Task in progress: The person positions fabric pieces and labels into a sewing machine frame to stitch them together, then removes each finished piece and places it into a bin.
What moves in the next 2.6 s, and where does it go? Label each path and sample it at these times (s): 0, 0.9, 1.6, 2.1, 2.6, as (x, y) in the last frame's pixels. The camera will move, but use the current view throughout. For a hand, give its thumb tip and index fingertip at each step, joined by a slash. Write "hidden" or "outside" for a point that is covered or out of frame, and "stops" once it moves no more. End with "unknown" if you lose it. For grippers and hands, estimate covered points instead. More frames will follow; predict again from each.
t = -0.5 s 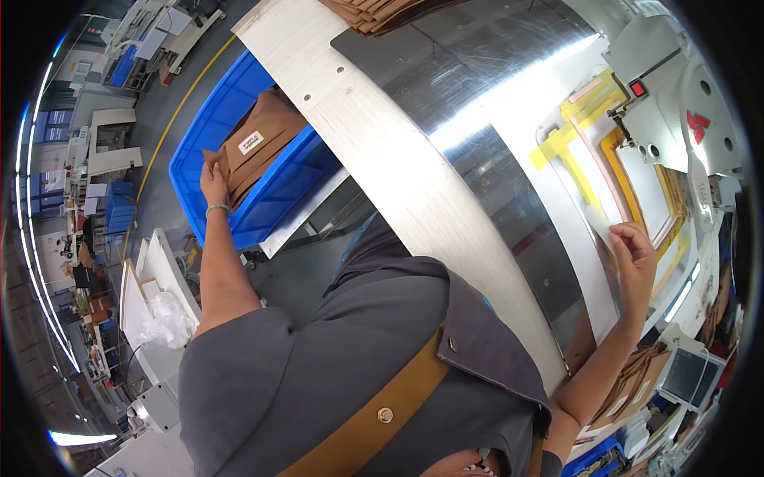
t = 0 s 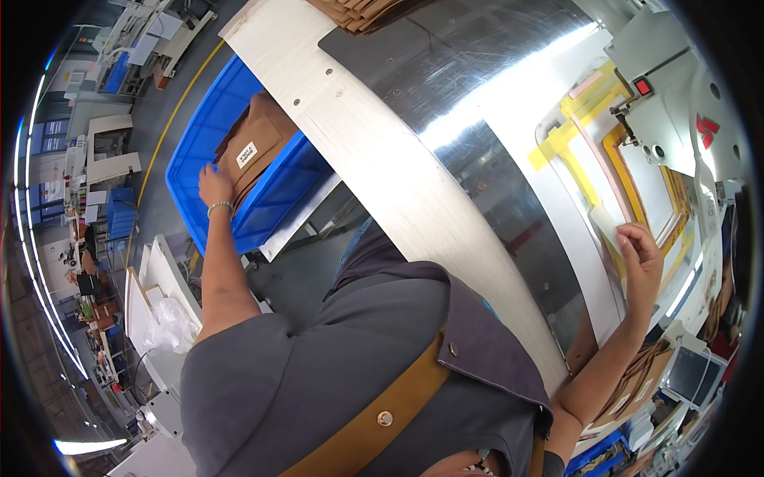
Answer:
left hand: (216, 172)/(206, 169) (485, 66)/(508, 56) (575, 165)/(587, 135) (576, 157)/(587, 129) (577, 156)/(586, 128)
right hand: (620, 234)/(617, 229) (643, 186)/(636, 180) (633, 173)/(629, 167) (649, 238)/(646, 235) (648, 240)/(643, 240)

